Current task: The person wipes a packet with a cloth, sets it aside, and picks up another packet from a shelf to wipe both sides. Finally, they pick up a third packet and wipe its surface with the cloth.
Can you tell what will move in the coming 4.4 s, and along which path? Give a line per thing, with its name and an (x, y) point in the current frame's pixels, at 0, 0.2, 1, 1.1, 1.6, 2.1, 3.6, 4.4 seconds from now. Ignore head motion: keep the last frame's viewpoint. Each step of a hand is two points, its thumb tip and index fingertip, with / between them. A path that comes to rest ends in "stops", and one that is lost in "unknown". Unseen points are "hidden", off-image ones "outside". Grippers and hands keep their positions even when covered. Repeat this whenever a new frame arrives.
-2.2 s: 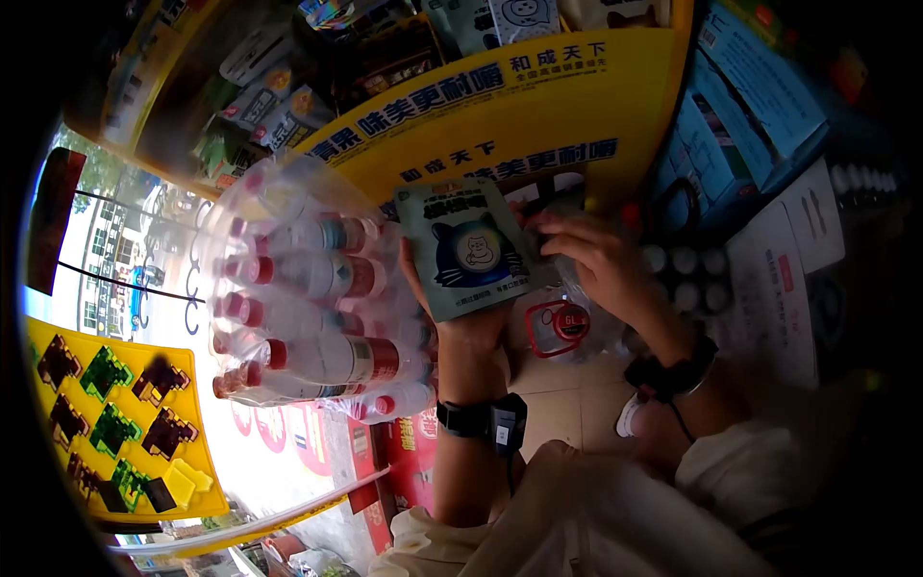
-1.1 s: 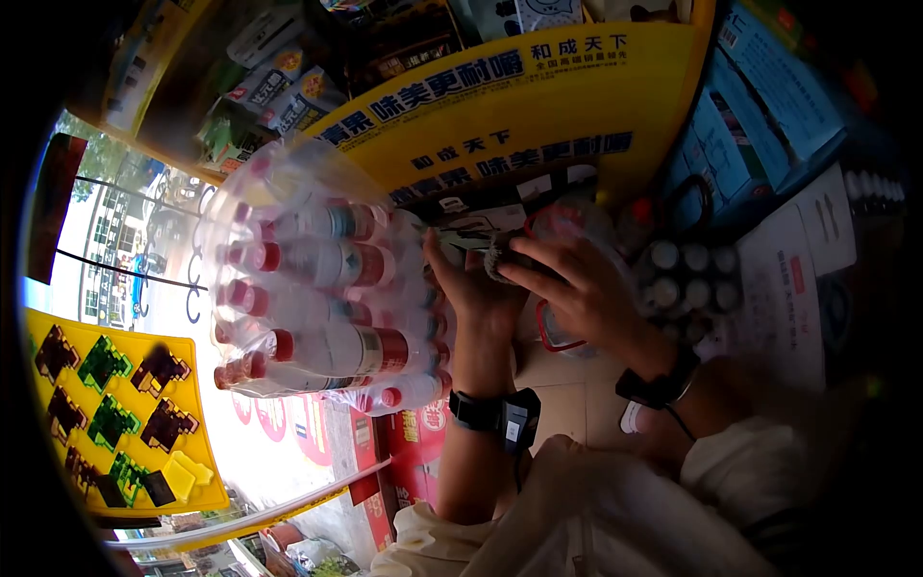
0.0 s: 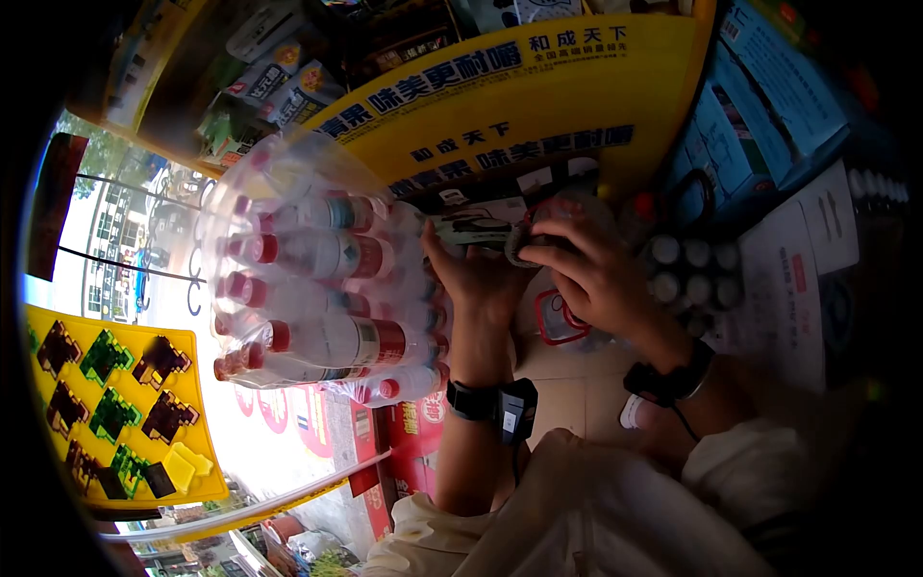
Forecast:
light blue snack packet with cat logo: (473, 231) (472, 230) (480, 231) (481, 231) (478, 236) (478, 227) (510, 213) (532, 201)
gray cloth: (519, 244) (519, 241) (536, 241) (538, 241) (533, 253) (529, 256) (594, 190) (621, 194)
left hand: (426, 221)/(487, 194) (428, 220)/(487, 196) (444, 212)/(468, 209) (443, 212)/(459, 207) (443, 212)/(460, 210) (443, 208)/(469, 199) (446, 209)/(526, 173) (523, 211)/(522, 198)
right hand: (558, 259)/(533, 245) (555, 262)/(529, 246) (558, 259)/(536, 235) (564, 259)/(541, 236) (564, 264)/(543, 250) (546, 269)/(520, 251) (603, 197)/(594, 173) (628, 179)/(612, 149)

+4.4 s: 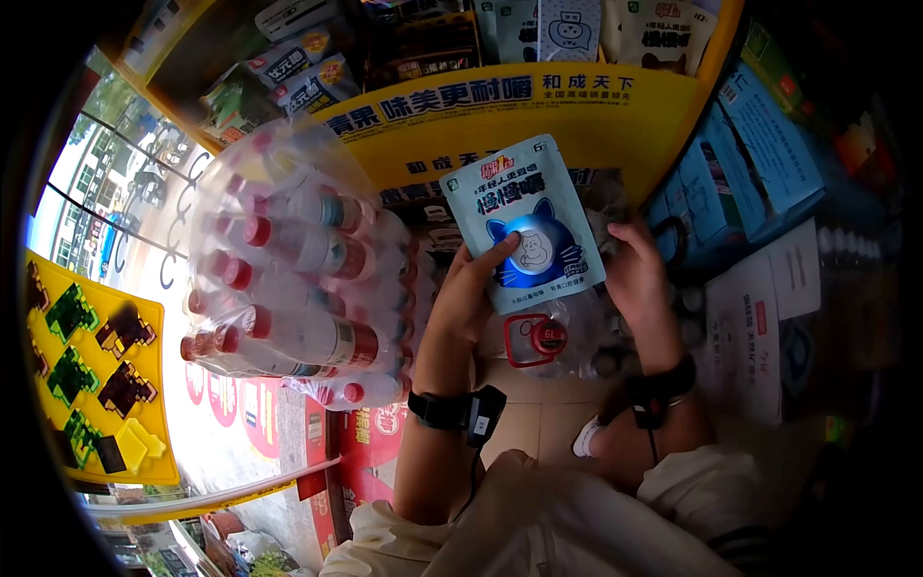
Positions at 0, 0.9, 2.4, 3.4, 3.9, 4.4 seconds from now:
light blue snack packet with cat logo: (524, 226) (536, 222) (525, 233) (530, 258) (508, 249) (511, 269)
gray cloth: (606, 231) (623, 245) (461, 241) (439, 208) (416, 210) (448, 210)
left hand: (516, 235)/(514, 223) (518, 230)/(535, 217) (498, 222)/(509, 217) (451, 215)/(440, 182) (433, 212)/(427, 197) (464, 214)/(468, 200)
right hand: (615, 218)/(603, 189) (646, 218)/(614, 200) (551, 275)/(553, 231) (557, 291)/(545, 254) (545, 261)/(572, 185) (513, 344)/(510, 244)

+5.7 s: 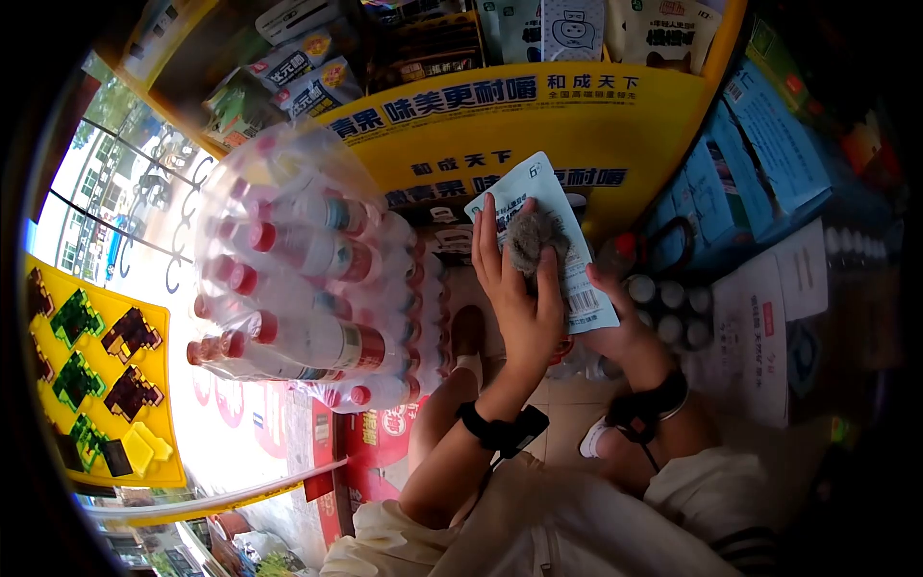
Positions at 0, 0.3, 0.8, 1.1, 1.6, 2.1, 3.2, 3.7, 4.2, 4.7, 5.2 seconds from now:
light blue snack packet with cat logo: (555, 252) (547, 268) (539, 277) (529, 293) (568, 230) (575, 232) (589, 217) (612, 237) outside outside outside
gray cloth: (534, 239) (473, 224) (438, 217) (457, 228) (461, 248) (549, 241) (529, 265) (538, 248) (452, 225) (443, 223) (451, 223)
left hand: (547, 250)/(531, 205) (490, 226)/(473, 191) (444, 217)/(462, 208) (449, 216)/(466, 212) (435, 220)/(451, 211) (543, 233)/(550, 214) (522, 235)/(535, 222) (569, 271)/(546, 233) (481, 237)/(456, 214) (463, 228)/(449, 214) (472, 230)/(459, 215)
right hand: (591, 262)/(548, 248) (581, 296)/(536, 272) (589, 246)/(536, 254) (558, 305)/(542, 276) (621, 220)/(606, 224) (567, 293)/(579, 235) (643, 228)/(616, 206) (632, 234)/(646, 187) outside outside outside

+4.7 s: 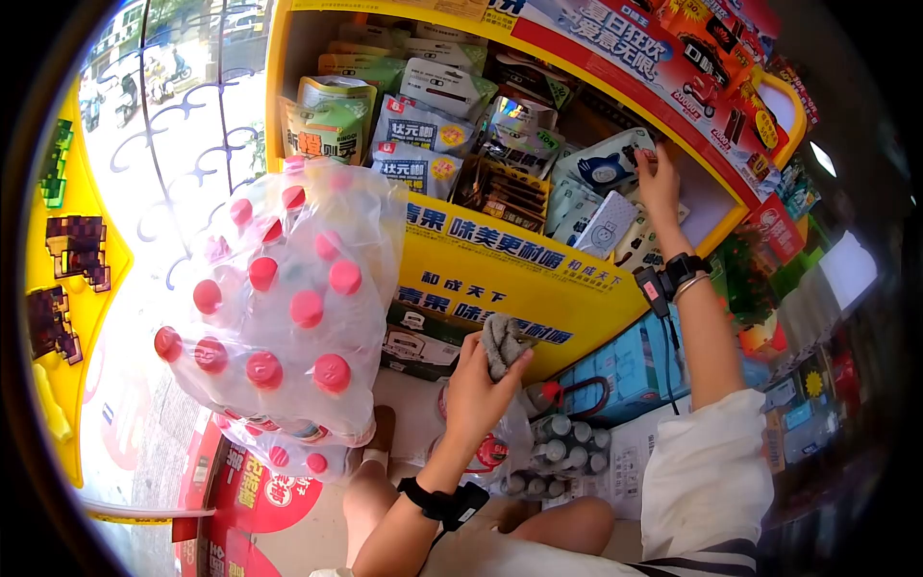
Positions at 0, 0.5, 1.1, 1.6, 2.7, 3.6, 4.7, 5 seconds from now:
light blue snack packet with cat logo: (606, 162) (603, 165) (585, 163) (581, 175) stops
gray cloth: (505, 343) (508, 345) (503, 343) (515, 346) (534, 372) (508, 383) (517, 386) (506, 389)
left hand: (527, 353)/(507, 338) (529, 355)/(511, 341) (523, 354)/(506, 339) (535, 355)/(518, 343) (561, 386)/(551, 378) (531, 391)/(508, 382) (537, 394)/(521, 387) (524, 397)/(503, 394)
right hand: (635, 152)/(643, 149) (631, 146)/(639, 145) (596, 150)/(604, 145) (585, 177)/(587, 175) (757, 396)/(758, 382) (675, 479)/(680, 445) (697, 461)/(702, 451) (708, 458)/(711, 449)

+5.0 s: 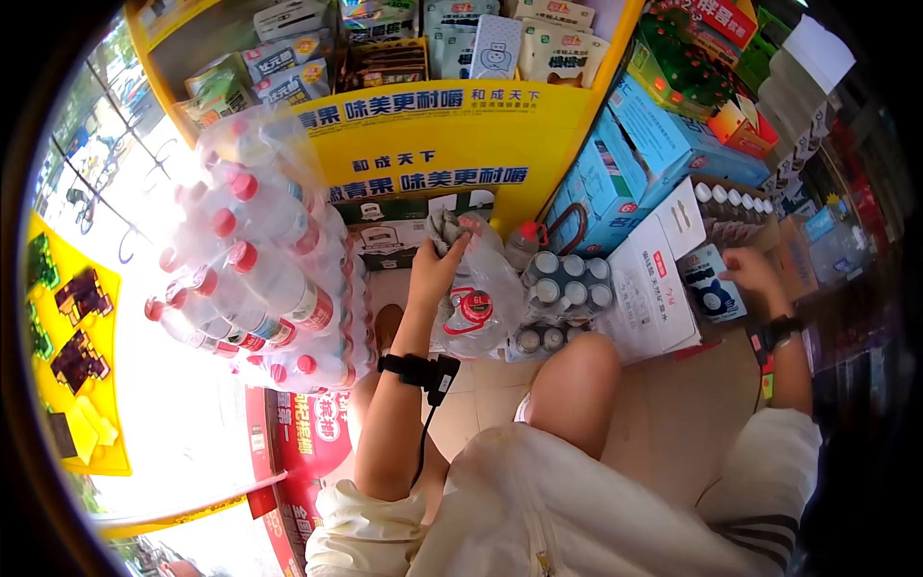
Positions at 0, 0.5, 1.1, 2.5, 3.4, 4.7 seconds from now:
gray cloth: (446, 231) (449, 234) (456, 259) (430, 229) (446, 200) (446, 219)
light blue snack packet with cat logo: (711, 284) (710, 205) (634, 217) (463, 223) (479, 220) (477, 211)
left hand: (461, 232)/(449, 238) (437, 205)/(459, 221) (433, 215)/(448, 240) (452, 206)/(467, 208) (454, 200)/(451, 196) (430, 196)/(453, 193)
right hand: (720, 272)/(722, 262) (745, 212)/(749, 210) (668, 215)/(673, 218) (474, 224)/(484, 192) (496, 222)/(463, 221) (478, 215)/(494, 188)

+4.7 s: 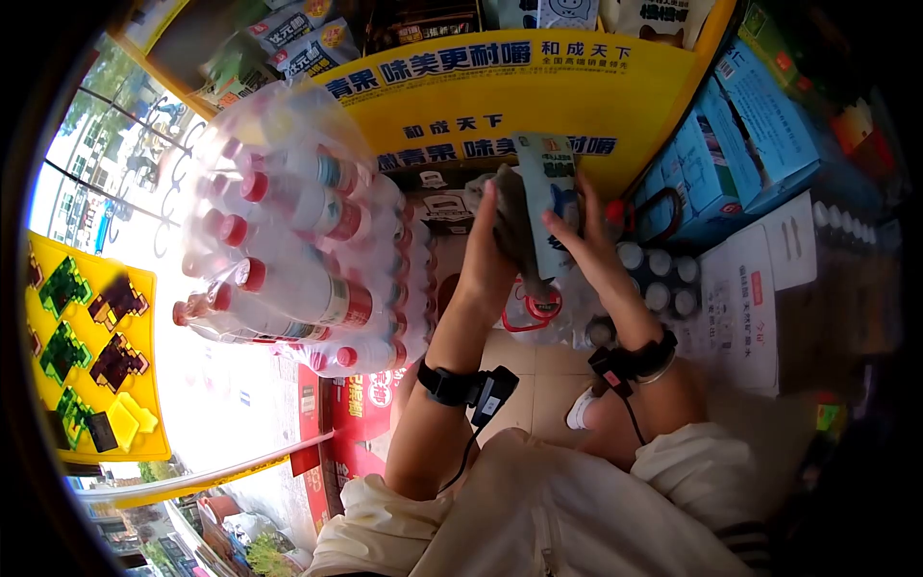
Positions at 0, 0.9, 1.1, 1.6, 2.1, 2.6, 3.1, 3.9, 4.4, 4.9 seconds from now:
gray cloth: (508, 213) (479, 187) (548, 202) (538, 198) (481, 196) (431, 188) (495, 174) (492, 210) (498, 211) (516, 214)
light blue snack packet with cat logo: (549, 202) (572, 199) (577, 191) (555, 209) (525, 230) (502, 266) (526, 225) (526, 231) (529, 222) (541, 214)
left hand: (486, 185)/(520, 177) (509, 192)/(468, 173) (551, 218)/(537, 180) (540, 208)/(520, 167) (480, 203)/(500, 195) (433, 198)/(469, 195) (482, 190)/(513, 181) (470, 187)/(510, 166) (489, 199)/(514, 194) (496, 197)/(521, 194)
right hand: (549, 211)/(573, 170) (631, 192)/(561, 173) (603, 193)/(562, 179) (568, 218)/(542, 193) (533, 266)/(521, 197) (524, 310)/(494, 239) (527, 275)/(526, 206) (520, 254)/(523, 200) (516, 256)/(526, 200) (541, 236)/(542, 189)

